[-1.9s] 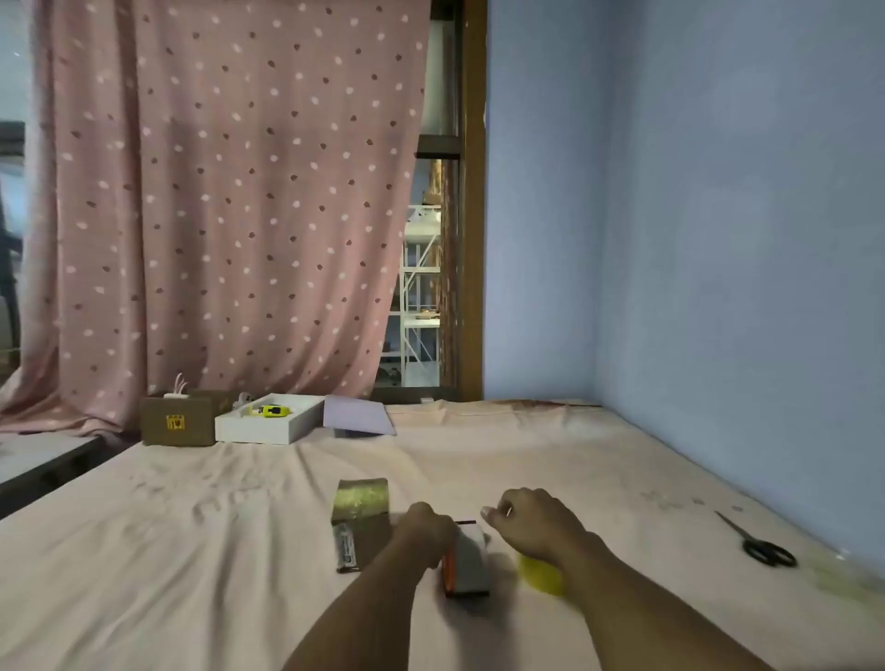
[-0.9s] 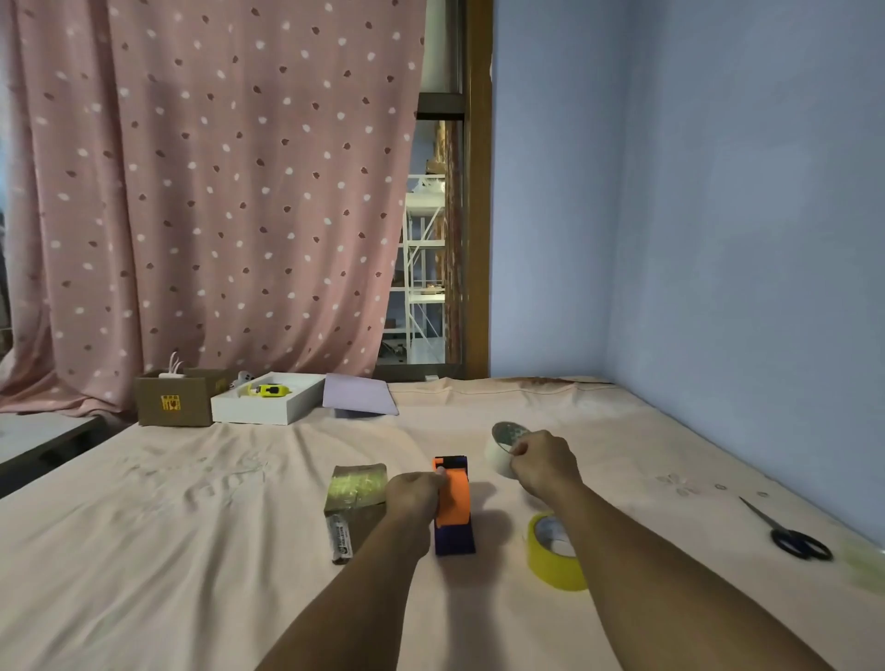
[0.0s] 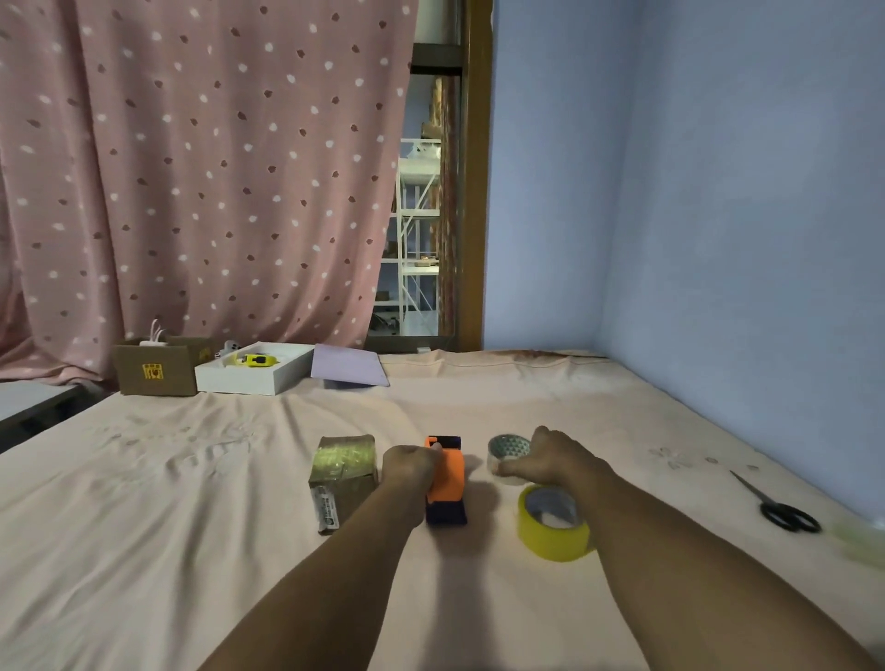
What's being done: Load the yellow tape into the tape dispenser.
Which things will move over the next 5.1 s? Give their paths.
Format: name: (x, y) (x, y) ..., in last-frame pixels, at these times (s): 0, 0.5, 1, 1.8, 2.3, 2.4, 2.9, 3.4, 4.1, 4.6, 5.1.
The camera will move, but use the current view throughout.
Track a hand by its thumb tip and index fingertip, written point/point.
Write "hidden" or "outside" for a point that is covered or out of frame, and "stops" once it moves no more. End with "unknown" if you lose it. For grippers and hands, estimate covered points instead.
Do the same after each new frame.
orange and blue tape dispenser: (445, 480) (453, 488) (444, 491) (436, 487) (434, 479) (433, 479) (431, 481) (431, 483) (436, 506) (441, 517) (476, 520)
yellow tape roll: (555, 523) (550, 525) (489, 474) (462, 490) (459, 495) (457, 496) (456, 495) (455, 494) (463, 498) (455, 508) (454, 531)
left hand: (438, 449)/(436, 457) (444, 454)/(439, 465) (432, 469)/(434, 479) (448, 460)/(459, 477) (461, 480)/(455, 486) (461, 481)/(454, 488) (461, 481)/(449, 490) (457, 480)/(449, 490) (459, 483)/(464, 486) (474, 499)/(480, 488) (473, 509)/(466, 527)
right hand: (494, 471)/(535, 454) (534, 541)/(558, 518) (489, 475)/(494, 482) (457, 483)/(457, 488) (463, 431)/(464, 444) (456, 437)/(458, 449) (435, 444)/(448, 457) (449, 452)/(444, 448) (453, 439)/(453, 443) (452, 445)/(452, 450) (476, 449)/(465, 452)

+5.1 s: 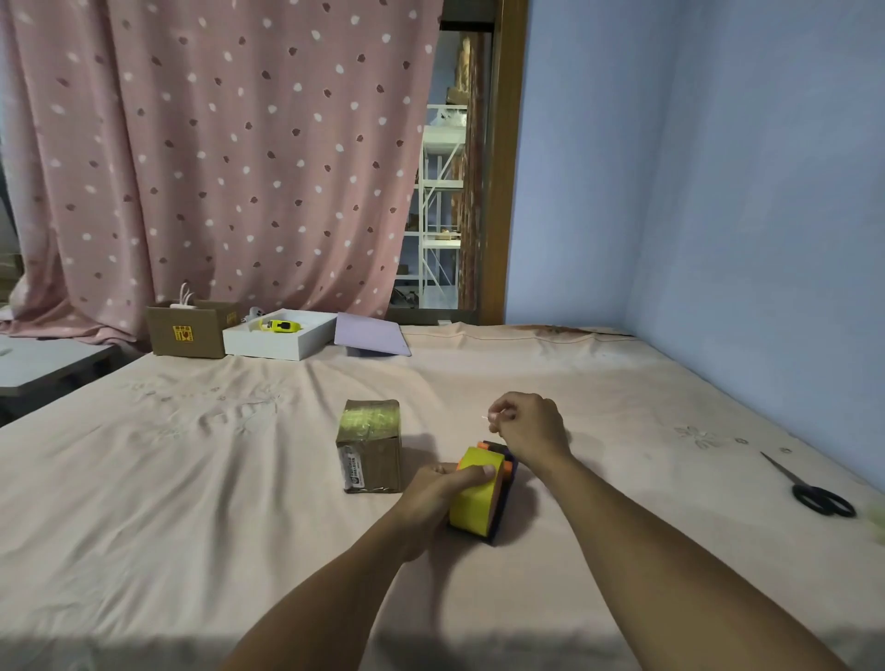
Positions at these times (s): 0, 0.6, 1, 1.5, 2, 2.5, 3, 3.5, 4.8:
orange and blue tape dispenser: (501, 484) (501, 482) (500, 480) (507, 488) (512, 492) (513, 494) (517, 496) (520, 503) (515, 494)
yellow tape roll: (477, 494) (476, 493) (476, 498) (479, 506) (483, 507) (480, 510) (481, 512) (483, 516) (479, 507)
left hand: (497, 473)/(490, 491) (495, 477)/(489, 497) (495, 486)/(493, 496) (508, 483)/(502, 503) (508, 479)/(507, 504) (507, 495)/(500, 513) (506, 497)/(500, 513) (504, 502)/(500, 516) (477, 480)/(491, 496)
right hand: (500, 417)/(489, 420) (496, 414)/(487, 422) (492, 433)/(490, 401) (495, 460)/(512, 449) (498, 458)/(517, 453) (503, 468)/(508, 452) (508, 471)/(515, 463) (527, 463)/(535, 455) (547, 472)/(538, 477)

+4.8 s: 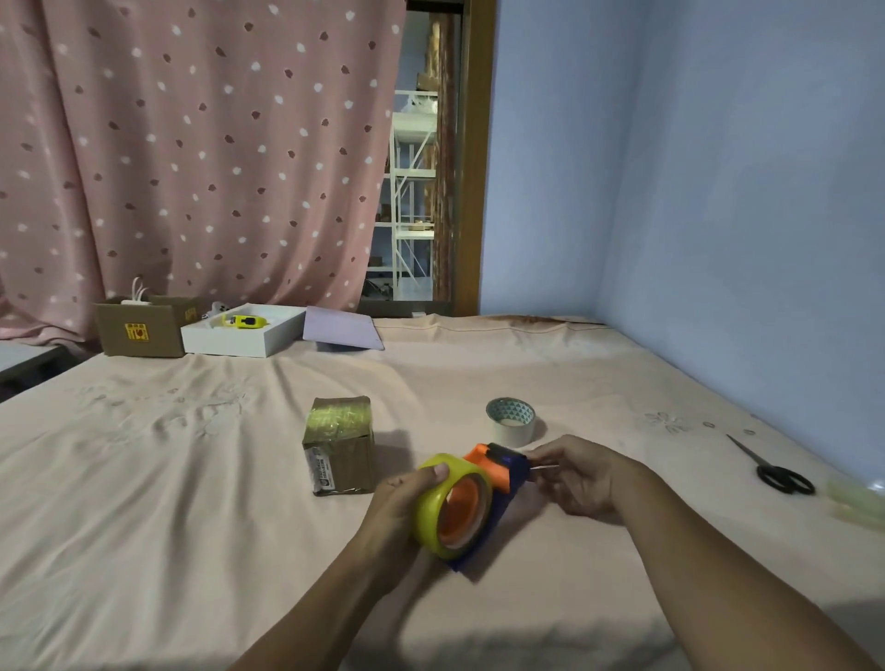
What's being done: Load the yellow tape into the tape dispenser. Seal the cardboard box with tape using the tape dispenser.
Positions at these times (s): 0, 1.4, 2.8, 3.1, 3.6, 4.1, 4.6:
orange and blue tape dispenser: (491, 491) (453, 366) (394, 370) (383, 374) (374, 387) (380, 387) (382, 389)
yellow tape roll: (454, 506) (423, 384) (428, 406) (427, 395) (418, 399) (425, 396) (427, 394)
small cardboard box: (340, 445) (340, 445) (375, 450) stops
left hand: (451, 478)/(466, 494) (400, 349)/(426, 352) (331, 417)/(346, 418) (313, 362)/(324, 385) (315, 409)/(325, 409) (334, 402)/(337, 419) (321, 429)/(326, 429)
right hand: (523, 465)/(514, 470) (437, 390)/(421, 372) (412, 392)/(392, 349) (402, 392)/(376, 342) (387, 390)/(361, 362) (395, 392)/(364, 359) (397, 389)/(367, 363)

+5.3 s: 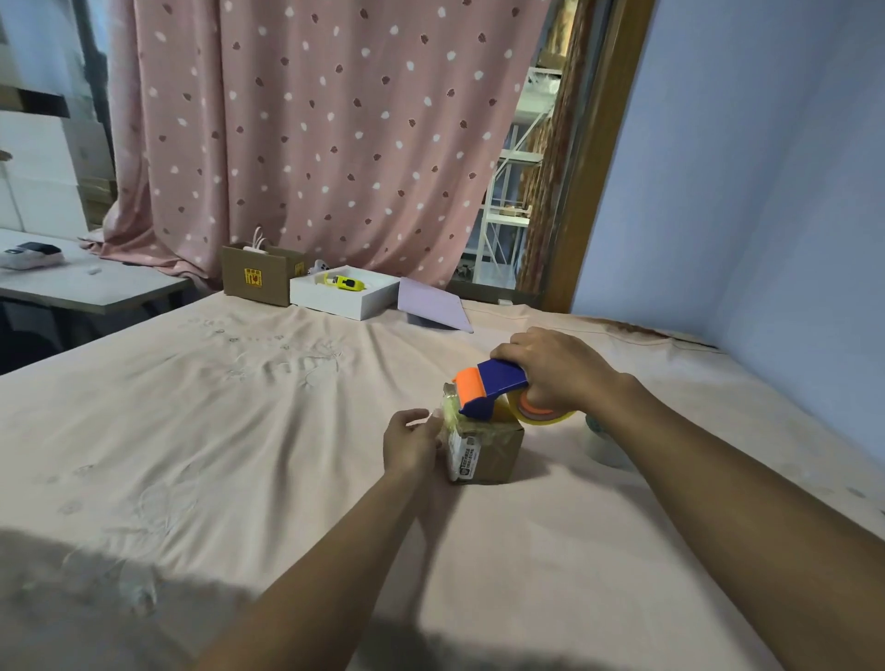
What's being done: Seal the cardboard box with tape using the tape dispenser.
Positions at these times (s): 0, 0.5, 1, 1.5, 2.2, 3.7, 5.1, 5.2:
orange and blue tape dispenser: (495, 385) (497, 386) (505, 384) (513, 382) (589, 400) (564, 411) (576, 440) (578, 442)
yellow tape roll: (539, 404) (541, 406) (551, 409) (555, 408) (629, 430) (612, 430) (615, 481) (613, 486)
left hand: (438, 414)/(432, 418) (443, 449)/(469, 418) (503, 464)/(450, 369) (493, 453)/(469, 380) (496, 463)/(465, 390) (492, 429)/(497, 402) (502, 427)/(526, 409) (505, 428)/(526, 411)
right hand: (515, 388)/(486, 354) (513, 391)/(486, 351) (520, 398)/(498, 351) (529, 393)/(501, 351) (608, 405)/(577, 369) (583, 409)/(560, 386) (599, 457)/(580, 423) (604, 463)/(585, 432)

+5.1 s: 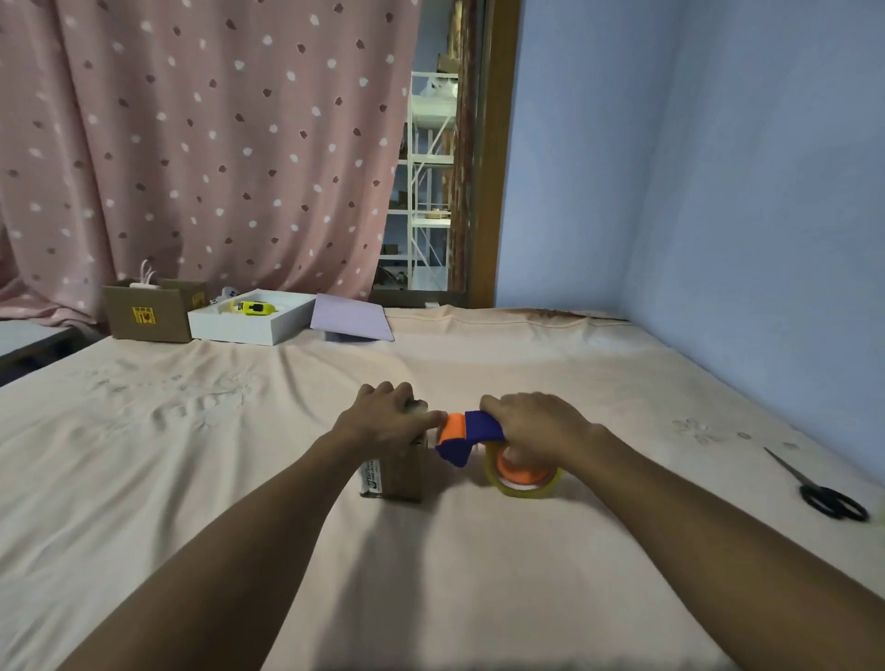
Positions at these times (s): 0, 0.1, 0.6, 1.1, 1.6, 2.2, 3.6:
orange and blue tape dispenser: (484, 434) (486, 437) (480, 442) (481, 441) (476, 441) (475, 437) (516, 456)
yellow tape roll: (524, 469) (523, 474) (520, 474) (519, 475) (518, 474) (524, 464) (514, 497)
left hand: (413, 435)/(437, 412) (416, 436)/(438, 413) (427, 429)/(418, 414) (431, 424)/(415, 417) (433, 422)/(413, 407) (426, 434)/(429, 422) (421, 426)/(406, 410)
right hand: (507, 447)/(487, 417) (512, 452)/(492, 425) (503, 450)/(482, 424) (501, 459)/(487, 429) (497, 461)/(480, 432) (494, 448)/(478, 428) (527, 484)/(523, 477)

